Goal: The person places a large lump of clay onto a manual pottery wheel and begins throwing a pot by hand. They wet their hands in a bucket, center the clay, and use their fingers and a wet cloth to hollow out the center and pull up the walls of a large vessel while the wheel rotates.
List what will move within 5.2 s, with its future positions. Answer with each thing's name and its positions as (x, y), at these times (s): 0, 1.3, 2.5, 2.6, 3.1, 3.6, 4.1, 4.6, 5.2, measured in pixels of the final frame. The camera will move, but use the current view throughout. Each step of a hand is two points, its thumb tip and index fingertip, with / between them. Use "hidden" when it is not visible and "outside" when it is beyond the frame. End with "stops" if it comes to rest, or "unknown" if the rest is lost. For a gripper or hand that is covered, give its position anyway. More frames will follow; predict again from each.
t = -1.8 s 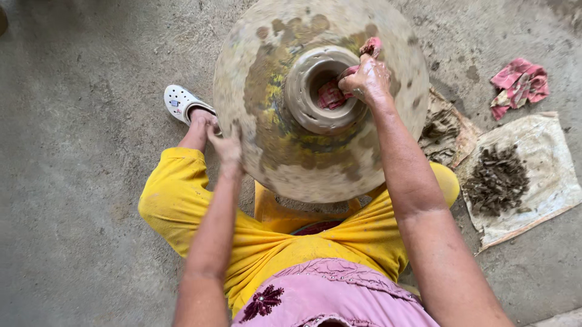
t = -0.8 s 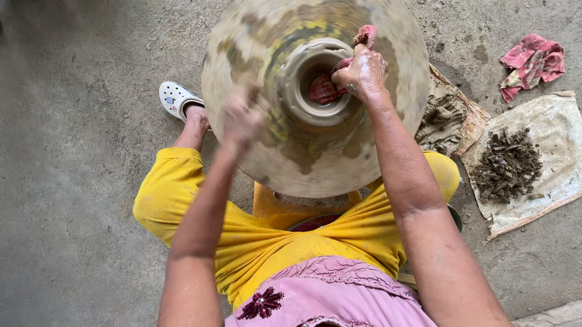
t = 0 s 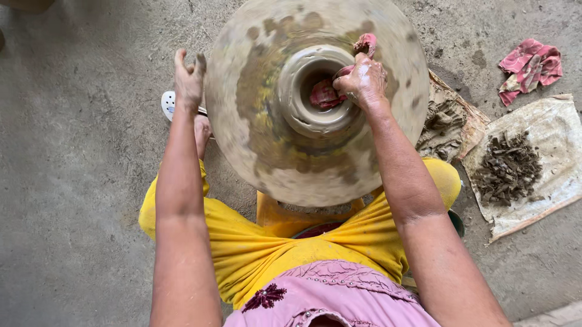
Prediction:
left hand: (203, 54)/(181, 50) (247, 110)/(249, 102) (231, 141)/(208, 143) (216, 123)/(196, 121) (213, 114)/(190, 113) (317, 208)/(314, 206) (280, 157)/(283, 147) (301, 195)/(292, 194) (325, 214)/(320, 213)

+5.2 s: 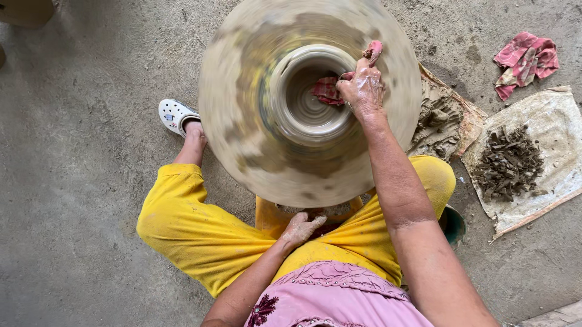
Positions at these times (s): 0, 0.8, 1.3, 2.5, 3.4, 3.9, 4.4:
left hand: (324, 218)/(320, 216) (323, 220)/(322, 211) (226, 138)/(216, 136) (328, 219)/(327, 216) (247, 115)/(231, 99) (240, 147)/(207, 147) (275, 179)/(270, 187)

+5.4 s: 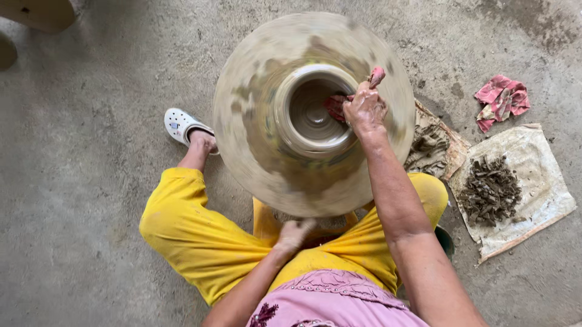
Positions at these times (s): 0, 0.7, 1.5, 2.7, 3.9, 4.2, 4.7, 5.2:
left hand: (302, 211)/(297, 206) (327, 233)/(324, 224) (257, 129)/(247, 119) (323, 237)/(323, 232) (322, 233)/(323, 225) (238, 122)/(242, 112) (320, 233)/(316, 231) (322, 233)/(317, 224)

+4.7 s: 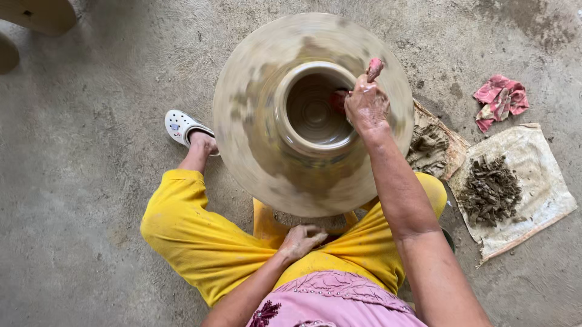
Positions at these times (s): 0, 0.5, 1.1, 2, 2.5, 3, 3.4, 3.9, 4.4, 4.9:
left hand: (321, 236)/(317, 234) (323, 236)/(318, 227) (324, 236)/(319, 227) (259, 172)/(253, 170) (323, 236)/(320, 230) (321, 237)/(318, 229) (322, 238)/(318, 229) (318, 233)/(318, 224) (230, 136)/(219, 139) (323, 231)/(322, 225)
right hand: (353, 94)/(363, 88) (355, 95)/(363, 88) (356, 91)/(364, 85) (360, 89)/(365, 84) (356, 91)/(364, 83) (357, 90)/(363, 82) (357, 88)/(364, 80) stops

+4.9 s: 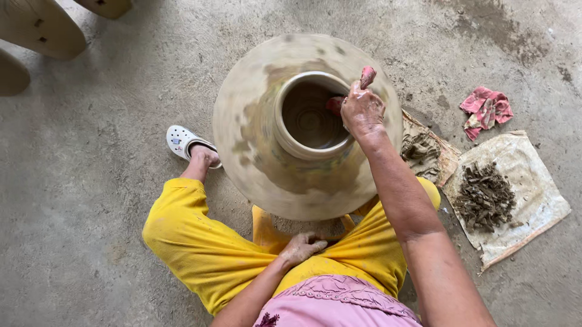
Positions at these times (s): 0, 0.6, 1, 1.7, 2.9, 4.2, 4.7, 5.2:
large round pottery wheel: (307, 127) (307, 127) (310, 122) (308, 120) (305, 124) (312, 119) (310, 114) (310, 114)
wet pink cloth: (344, 101) (345, 102) (346, 97) (346, 97) (345, 105) (348, 107) (380, 90) (392, 158)
left hand: (325, 242)/(323, 236) (220, 126)/(217, 125) (321, 237)/(319, 233) (323, 235)/(319, 227) (322, 235)/(318, 229) (321, 234)/(317, 225) (318, 230)/(314, 222) (309, 222)/(307, 213)
right hand: (354, 97)/(358, 89) (357, 99)/(361, 90) (354, 96)/(360, 88) (361, 92)/(363, 83) (352, 110)/(352, 100) (359, 109)/(359, 102) (403, 90)/(428, 70) (528, 214)/(533, 198)

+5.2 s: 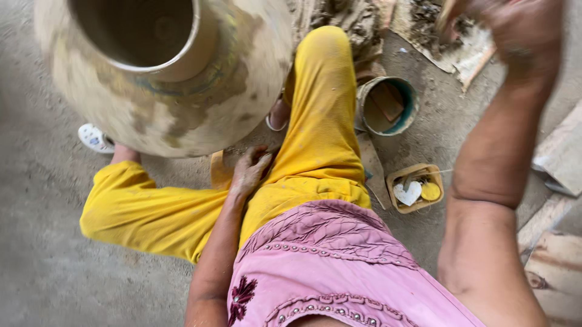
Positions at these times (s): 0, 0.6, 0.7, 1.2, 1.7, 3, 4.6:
large round pottery wheel: (164, 41) (164, 41) (164, 41) (164, 41) (185, 53) (185, 59) (177, 54)
wet clay pot: (141, 20) (141, 20) (141, 20) (141, 20) (141, 20) (147, 49) (135, 38)
wet pink cloth: (304, 39) (361, 100) (361, 100) (361, 100) hidden hidden hidden
flat wooden shaping rib: (387, 101) (389, 111) (383, 108) (385, 103) hidden (241, 15) (234, 21)
left hand: (270, 157)/(267, 149) (266, 161)/(259, 153) (266, 162)/(260, 156) (275, 166)/(268, 159) (127, 134)/(121, 151) (285, 156)/(284, 147) (228, 20)/(217, 3)
right hand: (454, 4)/outside (389, 96)/(392, 87) (387, 114)/(395, 99) (391, 115)/(391, 110) (397, 47)/(391, 42) (243, 29)/(235, 11) (232, 33)/(225, 13)

